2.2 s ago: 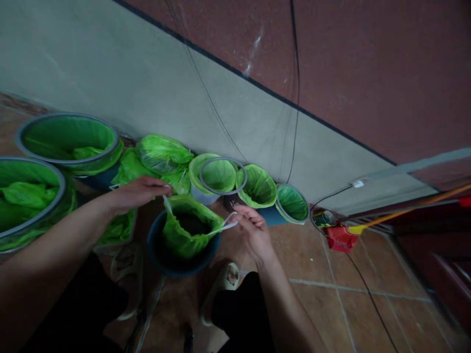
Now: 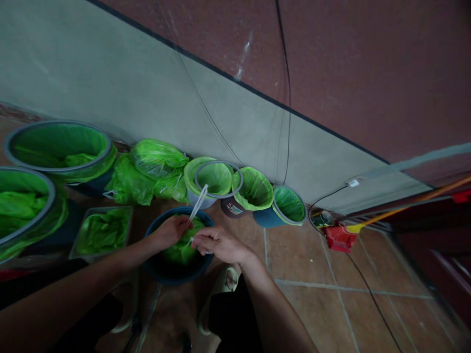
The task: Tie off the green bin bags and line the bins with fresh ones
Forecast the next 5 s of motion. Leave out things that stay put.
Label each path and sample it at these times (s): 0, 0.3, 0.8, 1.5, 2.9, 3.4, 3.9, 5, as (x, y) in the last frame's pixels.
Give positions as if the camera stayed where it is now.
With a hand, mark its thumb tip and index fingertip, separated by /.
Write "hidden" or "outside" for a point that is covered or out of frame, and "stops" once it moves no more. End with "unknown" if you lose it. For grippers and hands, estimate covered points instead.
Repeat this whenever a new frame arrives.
left hand: (193, 222)/(189, 232) (198, 236)/(193, 245) (199, 229)/(192, 239) (193, 231)/(190, 236) (195, 228)/(191, 237) (186, 226)/(179, 233) (194, 216)/(183, 229) (192, 233)/(191, 231)
right hand: (192, 238)/(195, 252) (193, 225)/(195, 238) (194, 226)/(200, 217) (196, 218)/(194, 243) (205, 224)/(205, 231) (211, 225)/(215, 235) (206, 220)/(210, 234) (192, 239)/(194, 242)

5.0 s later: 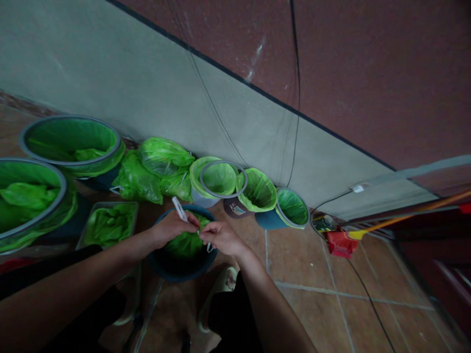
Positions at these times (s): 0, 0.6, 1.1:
right hand: (198, 236)/(200, 239) (198, 229)/(195, 233) (206, 228)/(202, 231)

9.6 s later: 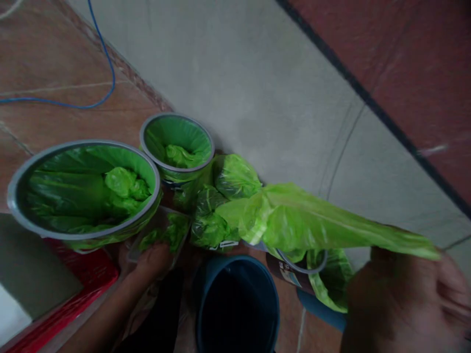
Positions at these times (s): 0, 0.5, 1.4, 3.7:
empty green bin bag: (309, 222) outside outside hidden
left hand: (170, 253)/(167, 251) outside/(445, 304) outside/(336, 327) (323, 289)/(279, 277)

